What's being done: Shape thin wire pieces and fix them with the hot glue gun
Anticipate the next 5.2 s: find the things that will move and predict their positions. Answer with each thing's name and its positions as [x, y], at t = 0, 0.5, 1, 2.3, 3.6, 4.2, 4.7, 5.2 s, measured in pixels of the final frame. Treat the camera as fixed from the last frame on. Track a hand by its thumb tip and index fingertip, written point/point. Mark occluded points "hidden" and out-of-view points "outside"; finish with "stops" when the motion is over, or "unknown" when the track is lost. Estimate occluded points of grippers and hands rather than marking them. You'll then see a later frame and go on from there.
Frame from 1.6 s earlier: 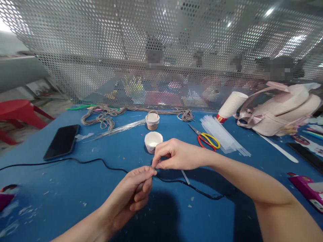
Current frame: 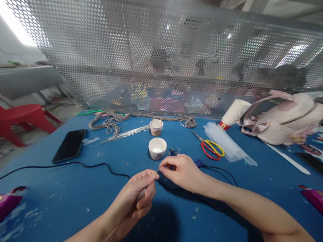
thin wire wrapped with grey twine: [156, 173] [160, 176] [163, 178] [138, 162] [152, 173] [150, 172] [150, 170] [151, 169]
left hand: [156, 173]/[157, 179] [160, 178]/[160, 184] [163, 181]/[162, 187] [139, 157]/[139, 158] [154, 163]/[155, 159] [151, 161]/[149, 165] [151, 172]/[151, 173] [154, 171]/[154, 179]
right hand: [160, 168]/[158, 172] [158, 172]/[156, 172] [158, 171]/[153, 174] [141, 175]/[139, 172] [149, 179]/[151, 183] [147, 184]/[150, 187] [148, 186]/[149, 188] [147, 182]/[148, 190]

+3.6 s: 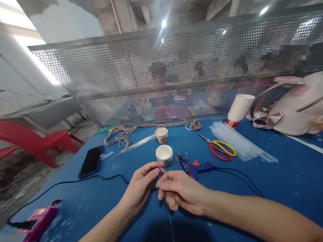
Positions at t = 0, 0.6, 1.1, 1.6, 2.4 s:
thin wire wrapped with grey twine: [160, 178] [158, 178] [158, 176] [159, 175] [153, 168]
left hand: [160, 169]/[162, 166] [158, 167]/[157, 171] [159, 178]/[160, 178] [162, 177]/[163, 185] [155, 171]/[158, 178]
right hand: [156, 184]/[160, 188] [156, 189]/[159, 192] [157, 191]/[159, 193] [156, 188]/[159, 195] [197, 164]/[191, 163]

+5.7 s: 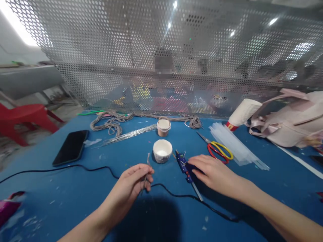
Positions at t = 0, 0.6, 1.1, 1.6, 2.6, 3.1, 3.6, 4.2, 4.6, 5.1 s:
thin wire wrapped with grey twine: [147, 168] [148, 172] [151, 174] [150, 169] [153, 173] [151, 173] [149, 174] [156, 190] [155, 185] [153, 181]
blue hot glue gun: [186, 168] [187, 167] [196, 160] [170, 164] [177, 164] [163, 195] [181, 170] [177, 160] [178, 157] [180, 153]
left hand: [150, 168]/[152, 172] [152, 168]/[153, 172] [153, 171]/[154, 174] [152, 170]/[154, 171] [153, 174]/[155, 175] [156, 173]/[154, 181] [149, 171]/[151, 174] [157, 180]/[160, 185] [162, 182]/[156, 187] [156, 174]/[158, 183]
right hand: [194, 169]/[188, 167] [197, 173]/[187, 166] [179, 168]/[179, 162] [154, 176]/[158, 170] [159, 175]/[163, 167] [157, 198]/[153, 194] [165, 180]/[166, 170] [159, 171]/[164, 171] [161, 168]/[165, 168] [164, 163]/[166, 161]

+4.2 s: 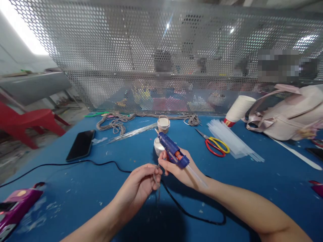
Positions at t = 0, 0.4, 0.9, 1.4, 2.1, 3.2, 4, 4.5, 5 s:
thin wire wrapped with grey twine: [156, 176] [155, 172] [153, 170] [150, 167] [155, 167] stops
blue hot glue gun: [173, 150] [174, 148] [176, 145] [179, 158] [185, 178] [184, 179] [183, 180] stops
left hand: [157, 169]/[160, 172] [161, 170]/[157, 175] [156, 164]/[158, 172] [153, 163]/[156, 171] [156, 165]/[158, 177] stops
right hand: [158, 161]/[163, 161] [160, 158]/[164, 159] [163, 154]/[165, 153] unknown

